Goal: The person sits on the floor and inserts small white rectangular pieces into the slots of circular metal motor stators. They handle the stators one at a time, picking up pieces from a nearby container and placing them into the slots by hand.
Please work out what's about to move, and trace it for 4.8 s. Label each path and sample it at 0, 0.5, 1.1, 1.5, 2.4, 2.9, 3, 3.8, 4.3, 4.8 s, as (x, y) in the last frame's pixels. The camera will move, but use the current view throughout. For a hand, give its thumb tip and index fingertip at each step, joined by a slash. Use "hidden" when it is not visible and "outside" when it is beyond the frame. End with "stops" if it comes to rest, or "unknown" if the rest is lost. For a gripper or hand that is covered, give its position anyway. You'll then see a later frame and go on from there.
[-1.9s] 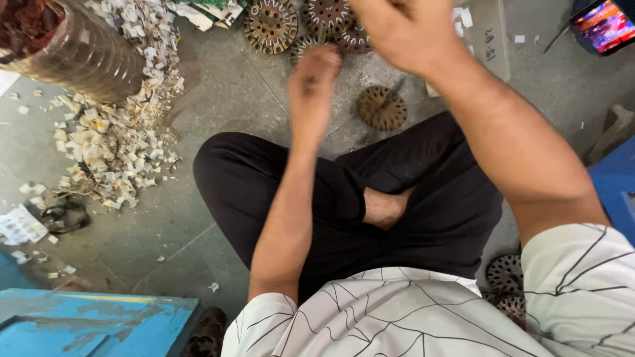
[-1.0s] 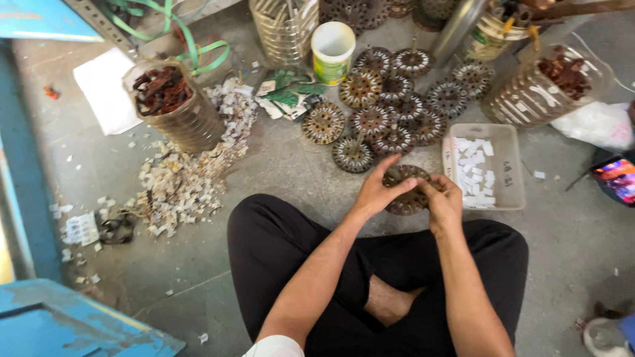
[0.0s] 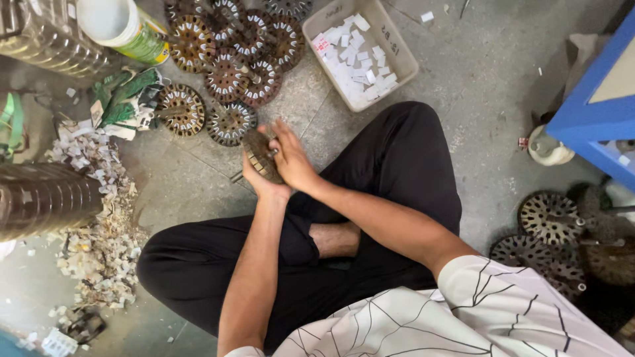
brown slotted metal stator with shaft: (262, 157) (282, 139) (298, 126) (262, 139) (265, 134) (261, 122) (278, 117) stops
clear plastic tub of cream-white pieces: hidden hidden hidden hidden hidden hidden outside (322, 243) (317, 230) (318, 231)
left hand: (245, 143)/(259, 126) (274, 144)/(274, 126) (101, 63)/(68, 40) (201, 41)/(173, 18) (270, 75)/(249, 60) (183, 162)/(146, 119) (178, 206)/(135, 146) (245, 243)/(240, 212) (242, 205)/(240, 183) (246, 203)/(248, 183)
right hand: (272, 143)/(271, 128) (276, 130)/(292, 125) (284, 140)/(302, 113) (242, 142)/(257, 112) (256, 136)/(266, 100) (249, 119)/(272, 91) (270, 101)/(286, 79) (251, 226)/(252, 215) (230, 204)/(242, 201) (235, 200)/(244, 196)

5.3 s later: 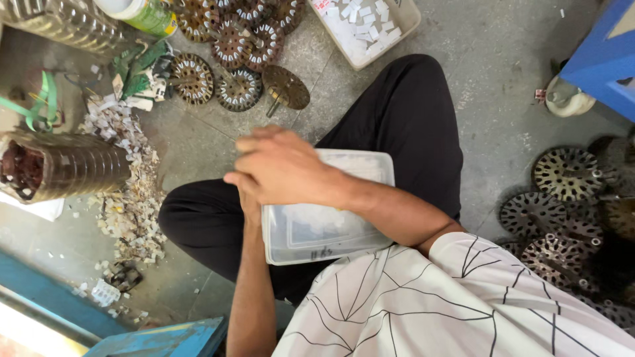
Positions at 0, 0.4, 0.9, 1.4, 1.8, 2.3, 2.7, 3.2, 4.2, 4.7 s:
brown slotted metal stator with shaft: (286, 87) (286, 87) (286, 87) (286, 87) (286, 87) (286, 87) (286, 87) (286, 87) (296, 101) (302, 103)
clear plastic tub of cream-white pieces: (325, 209) (312, 194) (322, 197) (400, 203) (427, 165) (520, 55) (510, 29) (501, 62) stops
clear plastic lid: (325, 205) (441, 222) (472, 206) (396, 192) (419, 168) (504, 63) (498, 33) (486, 70) stops
left hand: (256, 175)/(265, 159) (246, 200)/(236, 162) (244, 194)/(231, 152) (314, 168)/(314, 131) (350, 108)/(354, 78) (317, 96)/(320, 88) (291, 118)/(292, 107) (272, 108)/(270, 98) (292, 108)/(277, 82) (289, 95)/(278, 87)
right hand: (233, 184)/(256, 177) (472, 156)/(483, 155) (531, 149)/(529, 141) (494, 142)/(462, 142) (534, 169)/(484, 138) (566, 115)/(537, 77) (556, 59)/(536, 37) (537, 112)/(557, 112) (475, 100)/(487, 78) (481, 94)/(488, 83)

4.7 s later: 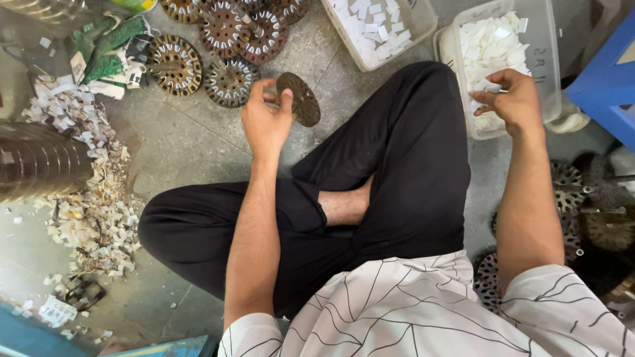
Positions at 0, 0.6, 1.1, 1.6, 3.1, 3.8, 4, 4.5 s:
small bunch of white rectangular pieces: (493, 91) (412, 57) (316, 86) (323, 89) (309, 90) (301, 94) (299, 97) (309, 87)
small white slot liner: hidden hidden (305, 74) (279, 86) (280, 97) (279, 96) (280, 96) (284, 95)
left hand: (288, 92)/(275, 82) (296, 88)/(287, 69) (285, 82)/(281, 78) (275, 81)/(274, 73) (277, 97)/(272, 97) (272, 94)/(270, 88) (272, 95)/(270, 88) (270, 100)/(271, 88)
right hand: (476, 91)/(483, 81) (410, 52)/(405, 42) (302, 76)/(296, 77) (303, 58)/(314, 78) (283, 97)/(280, 89) (287, 93)/(280, 89) (288, 96)/(281, 91) (289, 94)/(286, 87)

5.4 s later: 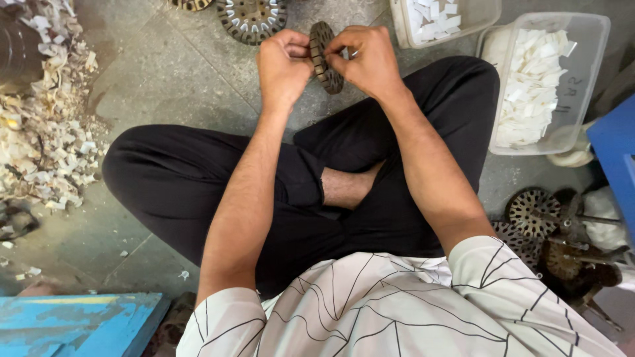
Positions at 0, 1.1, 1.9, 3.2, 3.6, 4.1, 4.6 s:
brown slotted metal stator with shaft: (325, 58) (335, 56) (329, 60) (339, 53) stops
small bunch of white rectangular pieces: (348, 53) hidden (367, 69) hidden (379, 45) (381, 50) (374, 51)
left hand: (309, 61)/(310, 41) (327, 61)/(331, 41) (315, 63)/(319, 40) (343, 45)/(339, 31) (343, 41)/(343, 34) (343, 51)/(341, 45) (331, 46)/(333, 33)
right hand: (332, 56)/(328, 48) (347, 57)/(347, 48) (368, 59)/(364, 46) (355, 41)/(353, 39) (352, 32)/(352, 30) (347, 48)/(353, 46) (347, 41)/(349, 27)

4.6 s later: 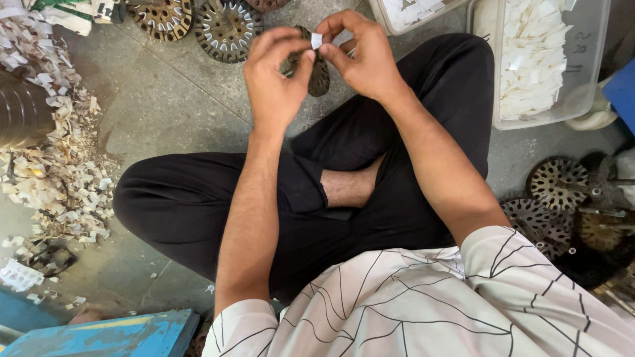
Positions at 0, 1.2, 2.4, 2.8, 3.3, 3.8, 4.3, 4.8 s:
small bunch of white rectangular pieces: (349, 52) hidden (328, 62) (327, 51) (374, 21) hidden hidden hidden
small white slot liner: (316, 41) hidden hidden hidden (305, 63) stops
left hand: (304, 56)/(302, 43) (299, 53)/(296, 51) (290, 65)/(291, 50) (299, 60)/(287, 38) (296, 55)/(285, 40) (294, 57)/(279, 49) (300, 54)/(281, 44) (299, 56)/(274, 39)
right hand: (321, 47)/(321, 32) (309, 65)/(309, 54) (312, 67)/(310, 58) (310, 60)/(309, 50) (371, 18)/(375, 15) (563, 12)/(565, 17) (360, 69)/(351, 54) (333, 61)/(333, 61)

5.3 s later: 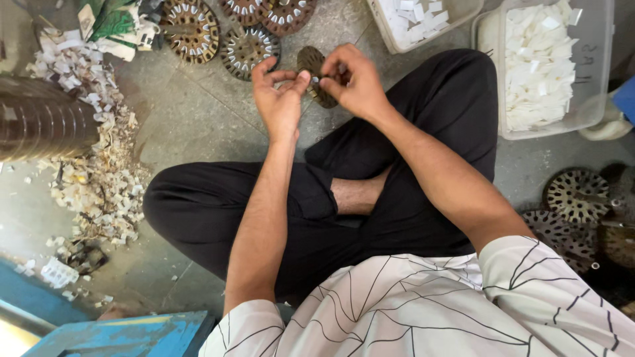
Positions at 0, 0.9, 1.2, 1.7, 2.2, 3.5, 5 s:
brown slotted metal stator with shaft: (317, 76) (324, 77) (325, 75) (324, 75) (326, 71) (332, 73) (332, 73)
small bunch of bright white pieces: hidden hidden hidden hidden outside (350, 78) (328, 60)
left hand: (305, 73)/(273, 56) (311, 75)/(300, 68) (313, 70)/(302, 66) (312, 68)/(301, 63) (314, 65)/(302, 55) (341, 70)/(339, 62) (317, 54)/(316, 50)
right hand: (323, 83)/(328, 70) (383, 43)/(385, 38) (558, 53)/(575, 39) (402, 25)/outside (411, 5)/outside (341, 73)/(338, 75) (329, 60)/(330, 55)

